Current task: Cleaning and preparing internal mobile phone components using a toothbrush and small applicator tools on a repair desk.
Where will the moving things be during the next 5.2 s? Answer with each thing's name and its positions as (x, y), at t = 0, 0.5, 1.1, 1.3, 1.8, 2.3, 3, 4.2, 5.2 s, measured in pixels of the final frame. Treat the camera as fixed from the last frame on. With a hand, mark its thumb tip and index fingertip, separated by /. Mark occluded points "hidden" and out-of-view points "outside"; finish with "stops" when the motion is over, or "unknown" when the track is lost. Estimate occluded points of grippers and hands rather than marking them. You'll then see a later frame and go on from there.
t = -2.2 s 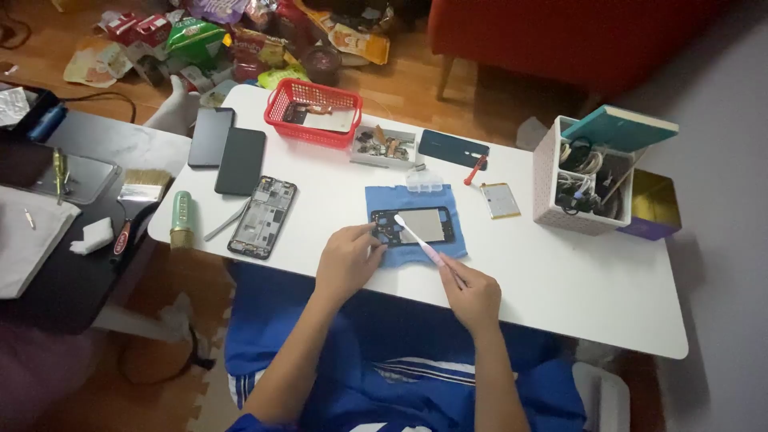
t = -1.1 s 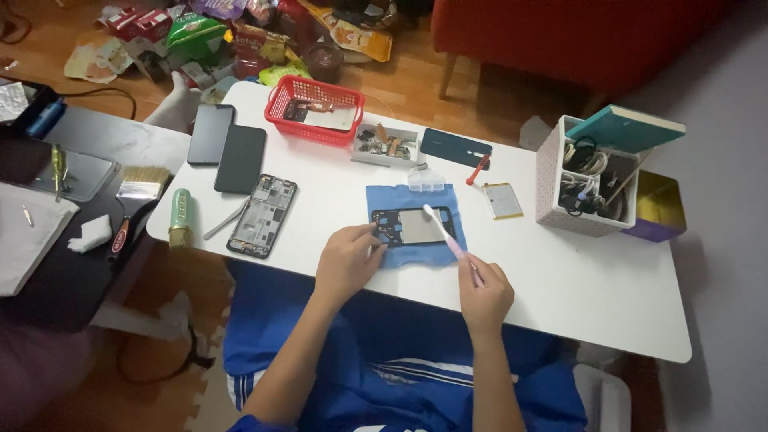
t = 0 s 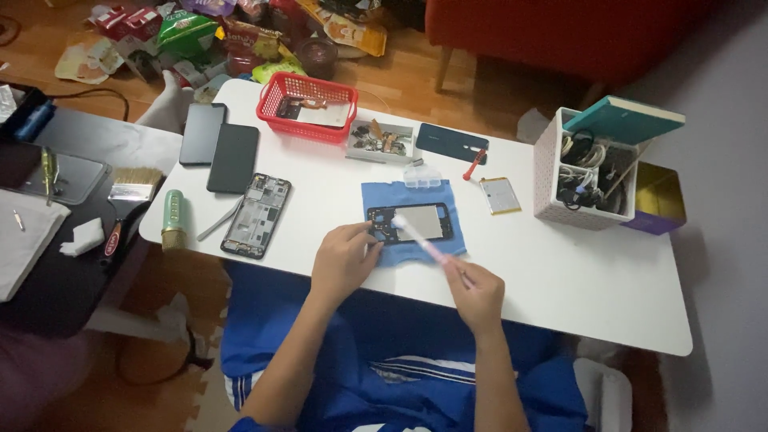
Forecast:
pink and white toothbrush: (432, 251) (433, 250) (434, 250) (442, 246) (449, 244) (434, 252) (439, 247) (426, 261) (429, 253)
right hand: (443, 261)/(444, 259) (446, 264)/(448, 259) (449, 263)/(447, 261) (454, 262)/(454, 259) (460, 258)/(459, 253) (446, 261)/(447, 258) (454, 260)/(453, 256) (442, 270)/(437, 264) (464, 273)/(462, 247)

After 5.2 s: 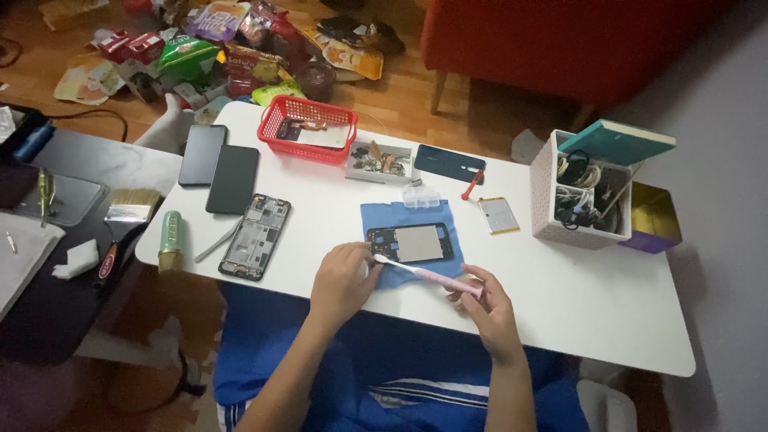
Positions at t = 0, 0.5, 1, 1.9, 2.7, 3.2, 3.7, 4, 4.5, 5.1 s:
pink and white toothbrush: (428, 275) (434, 272) (428, 286) (435, 264) (440, 274) (448, 280) (448, 281) (451, 283) (442, 295) (445, 296)
right hand: (464, 295)/(462, 268) (478, 288)/(469, 278) (459, 320)/(461, 315) (444, 312)/(450, 315) (479, 304)/(477, 310) (495, 312)/(497, 313) (494, 305)/(497, 309) (496, 310)/(499, 312) (492, 314)/(493, 318) (494, 319)/(497, 321)

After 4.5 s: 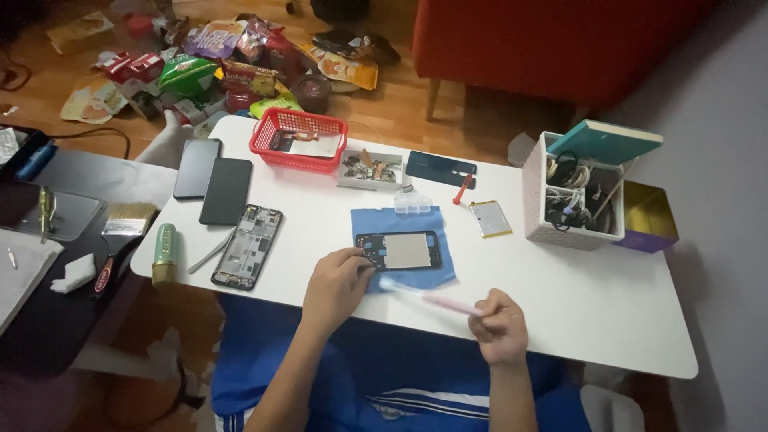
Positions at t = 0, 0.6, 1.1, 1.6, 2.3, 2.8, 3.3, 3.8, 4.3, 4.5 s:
pink and white toothbrush: (433, 299) (436, 300) (445, 290) (459, 286) (457, 287) (447, 277) (456, 287) (455, 286) stops
left hand: (371, 270)/(367, 266) (380, 279)/(369, 263) (382, 284)/(371, 264) (381, 281)/(369, 262) (382, 280)/(371, 263) stops
right hand: (484, 316)/(485, 320) (486, 321)/(489, 323) (497, 317)/(499, 318) (495, 324)/(499, 335) (487, 325)/(477, 303) (457, 316)/(457, 287) (471, 330)/(466, 312) (459, 333)/(455, 322) (454, 348)/(442, 342) (454, 339)/(443, 336)

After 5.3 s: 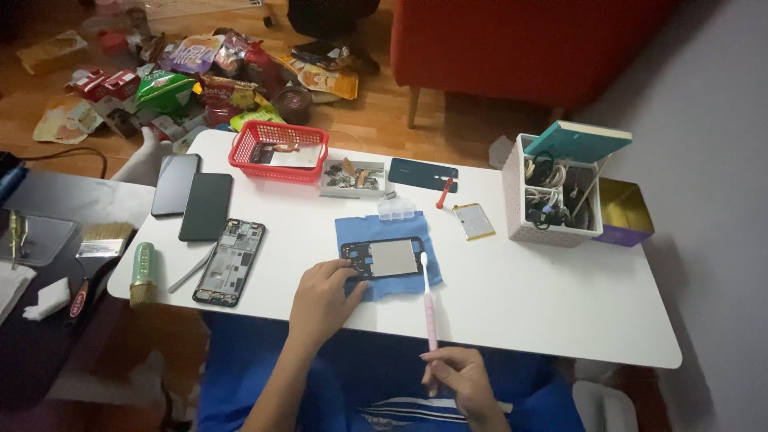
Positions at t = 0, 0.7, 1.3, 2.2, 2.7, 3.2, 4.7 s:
pink and white toothbrush: (428, 305) (425, 298) (426, 291) (433, 312) (434, 318) (453, 299) (396, 280)
right hand: (431, 362)/(421, 360) (426, 350)/(419, 345) (429, 342)/(422, 330) (417, 348)/(412, 335) (416, 350)/(412, 334) (456, 356)/(477, 336) (419, 310)/(415, 291)

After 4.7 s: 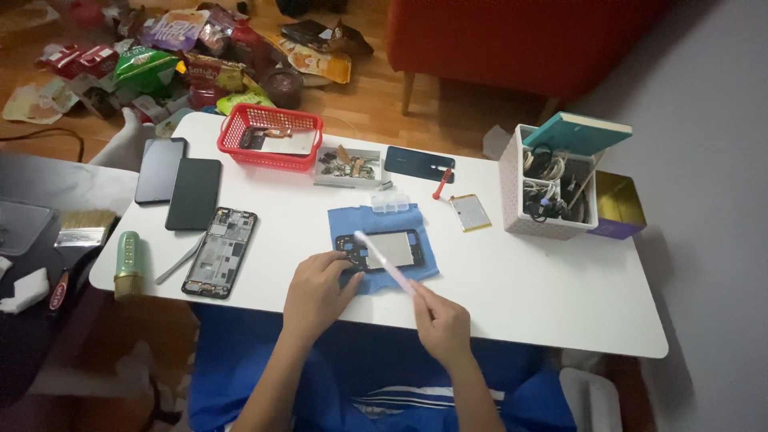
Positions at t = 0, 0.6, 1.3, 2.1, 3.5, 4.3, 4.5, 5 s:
pink and white toothbrush: (392, 270) (379, 267) (384, 291) (404, 293) (387, 287) (385, 280) (380, 275) (391, 276)
left hand: (361, 275)/(351, 266) (360, 274)/(350, 265) (347, 276)/(337, 257) (359, 278)/(352, 258) (358, 279)/(342, 239) stops
right hand: (416, 301)/(412, 282) (407, 300)/(402, 279) (420, 310)/(409, 298) (438, 313)/(429, 298) (413, 305)/(408, 292) (411, 304)/(408, 287) (403, 301)/(404, 286) (411, 304)/(411, 290)

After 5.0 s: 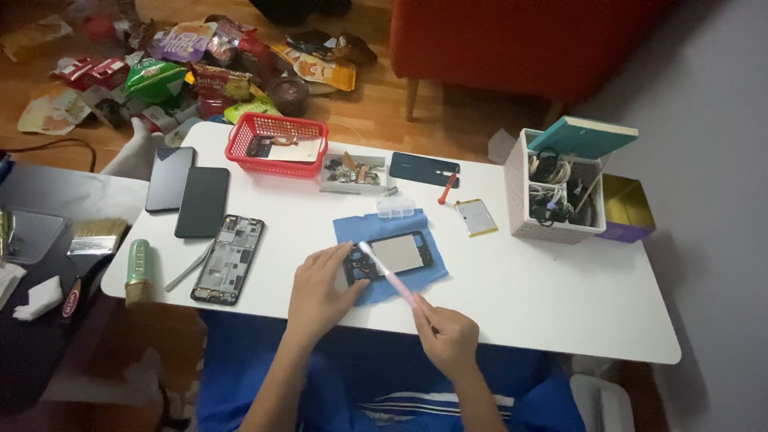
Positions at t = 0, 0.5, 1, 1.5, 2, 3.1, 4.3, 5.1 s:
pink and white toothbrush: (396, 282) (401, 300) (401, 301) (400, 300) (400, 304) (390, 294) (401, 305) (403, 298)
right hand: (416, 310)/(416, 296) (428, 317)/(422, 308) (424, 318)/(419, 309) (423, 318)/(418, 308) (423, 322)/(420, 313) (413, 317)/(411, 307) (423, 322)/(421, 319) (426, 315)/(426, 307)

